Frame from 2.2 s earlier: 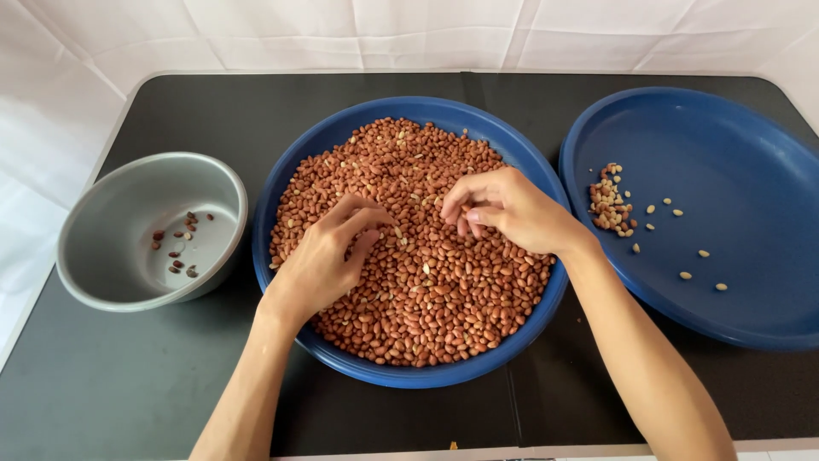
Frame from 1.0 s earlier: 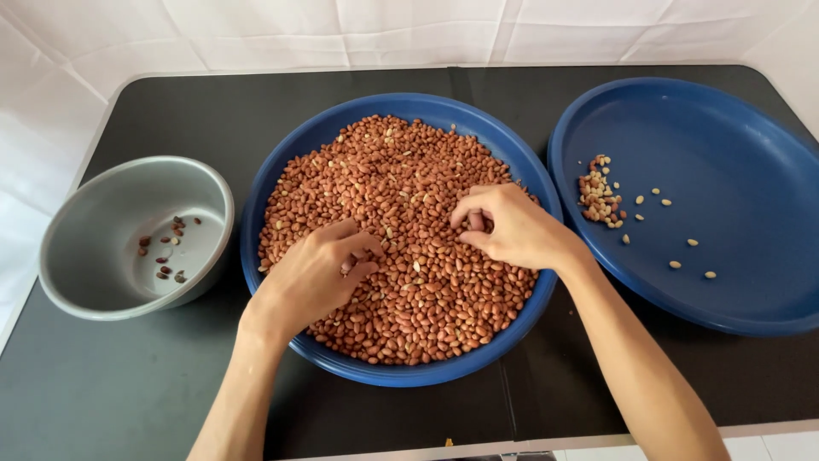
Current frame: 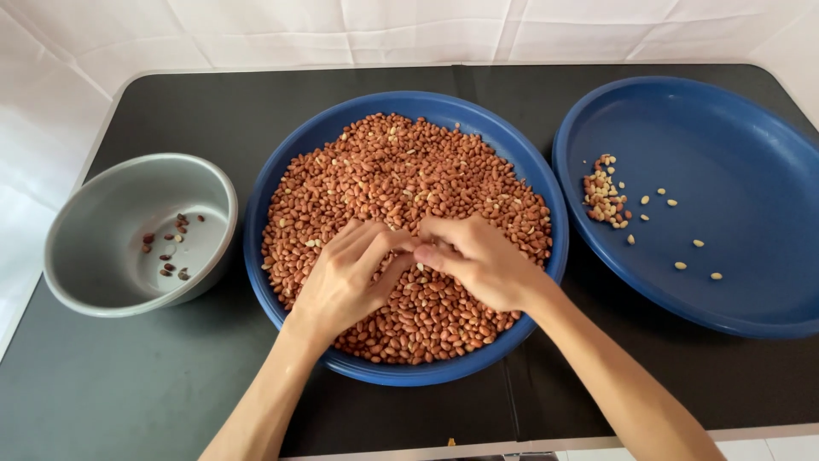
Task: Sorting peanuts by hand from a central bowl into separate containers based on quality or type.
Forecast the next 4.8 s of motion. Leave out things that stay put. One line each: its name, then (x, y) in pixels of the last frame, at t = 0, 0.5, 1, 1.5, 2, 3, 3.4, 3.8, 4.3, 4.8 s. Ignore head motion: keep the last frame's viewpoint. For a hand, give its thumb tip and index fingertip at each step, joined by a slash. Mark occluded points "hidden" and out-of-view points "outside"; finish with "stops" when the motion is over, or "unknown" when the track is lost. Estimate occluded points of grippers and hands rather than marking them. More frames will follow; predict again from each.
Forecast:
left hand: (412, 257)/(420, 245) (472, 325)/(483, 306) (441, 278)/(465, 261) (402, 185)/(406, 181) (437, 296)/(446, 282) (406, 269)/(417, 264) (395, 262)/(402, 253) (361, 237)/(369, 235) (377, 258)/(384, 251) (415, 263)/(418, 250)
right hand: (419, 255)/(410, 260) (477, 217)/(466, 227) (499, 186)/(507, 198) (494, 199)/(483, 207) (473, 223)/(459, 237) (441, 280)/(426, 267) (444, 274)/(434, 266) (425, 265)/(412, 255) (485, 227)/(483, 225) (409, 240)/(411, 282)

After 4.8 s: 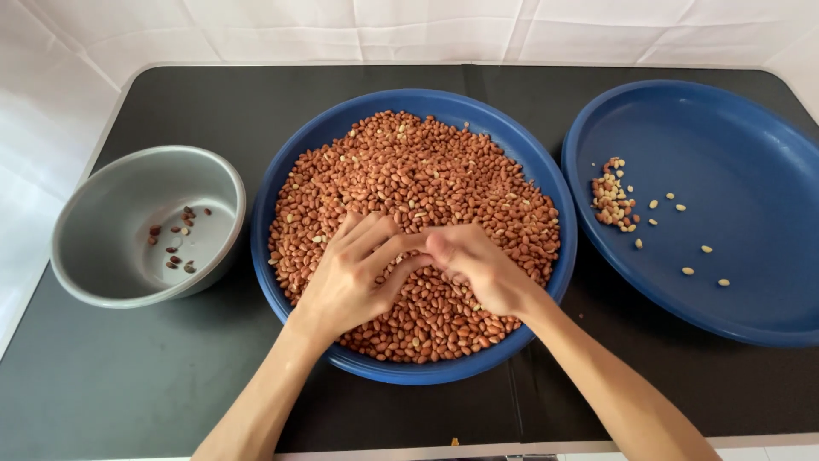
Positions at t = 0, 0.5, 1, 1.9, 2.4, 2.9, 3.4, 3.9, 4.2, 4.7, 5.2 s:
handful of red-skinned peanuts: hidden hidden hidden hidden (421, 219) (422, 229) (416, 241) hidden hidden hidden hidden
left hand: (424, 261)/(428, 248) (435, 284)/(418, 264) (439, 274)/(445, 236) (487, 313)/(498, 268) (407, 227)/(376, 175) (396, 251)/(412, 214) (370, 225)/(390, 205) (380, 228)/(392, 229) (391, 246)/(392, 251) (389, 246)/(396, 247) (410, 284)/(415, 277)
right hand: (421, 238)/(421, 280) (414, 266)/(446, 307) (449, 238)/(430, 243) (515, 178)/(501, 168) (451, 220)/(465, 186) (456, 250)/(425, 220) (457, 231)/(432, 228) (466, 216)/(441, 211) (464, 208)/(438, 194) (460, 214)/(436, 191) (470, 213)/(443, 216)

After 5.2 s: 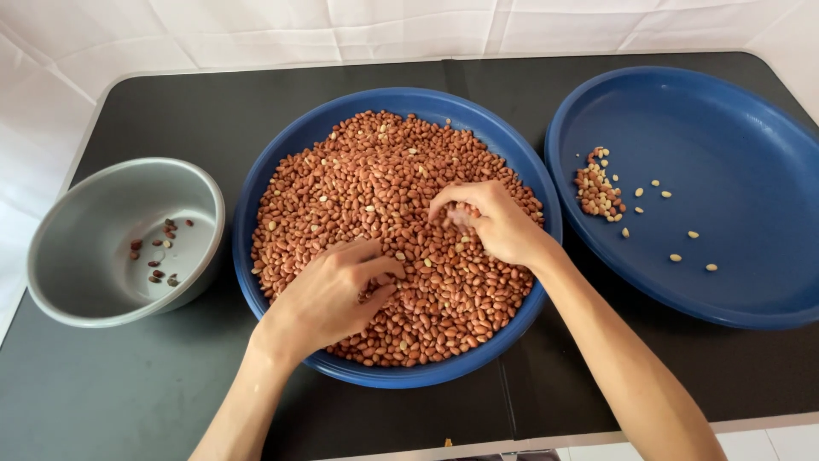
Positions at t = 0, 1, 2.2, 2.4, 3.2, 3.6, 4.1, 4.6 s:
left hand: (393, 287)/(398, 280) (392, 271)/(392, 266) (388, 264)/(385, 259) (390, 263)/(385, 258) (387, 264)/(384, 259) (385, 264)/(386, 256) (396, 262)/(400, 261) (391, 260)/(397, 259)
right hand: (451, 212)/(424, 216) (466, 197)/(446, 194) (466, 212)/(462, 209) (471, 209)/(468, 199) (473, 202)/(470, 192) (469, 211)/(460, 216) (465, 225)/(439, 223) (458, 222)/(442, 225)

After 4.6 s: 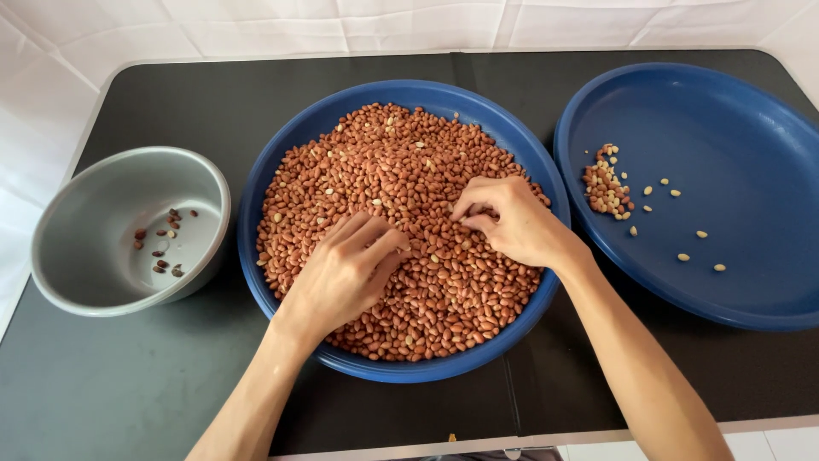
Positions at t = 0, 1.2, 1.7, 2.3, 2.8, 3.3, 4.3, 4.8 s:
light brown peanut: hidden hidden hidden (420, 233) (404, 252) (398, 257) hidden hidden
left hand: (399, 255)/(405, 253) (384, 252)/(414, 247) (389, 247)/(408, 256) (406, 241)/(416, 250) (402, 262)/(388, 258) (401, 270)/(392, 247) (475, 306)/(486, 278) (447, 283)/(456, 277)
right hand: (467, 217)/(450, 221) (481, 234)/(466, 237) (476, 209)/(471, 219) (421, 237)/(410, 232) (412, 249)/(403, 254) (400, 264)/(398, 269) (618, 164)/(595, 154) (498, 244)/(466, 228)

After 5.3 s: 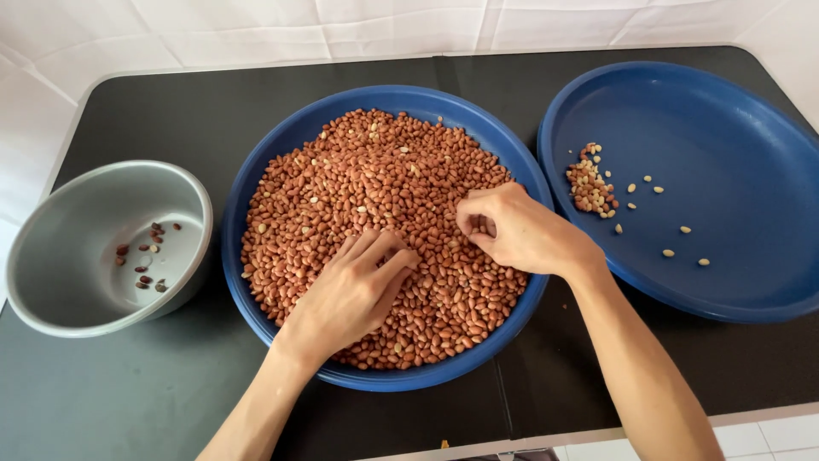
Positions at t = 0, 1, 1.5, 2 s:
right hand: (476, 237)/(463, 238) (487, 206)/(478, 213) (493, 213)/(463, 215) (483, 223)/(469, 225)

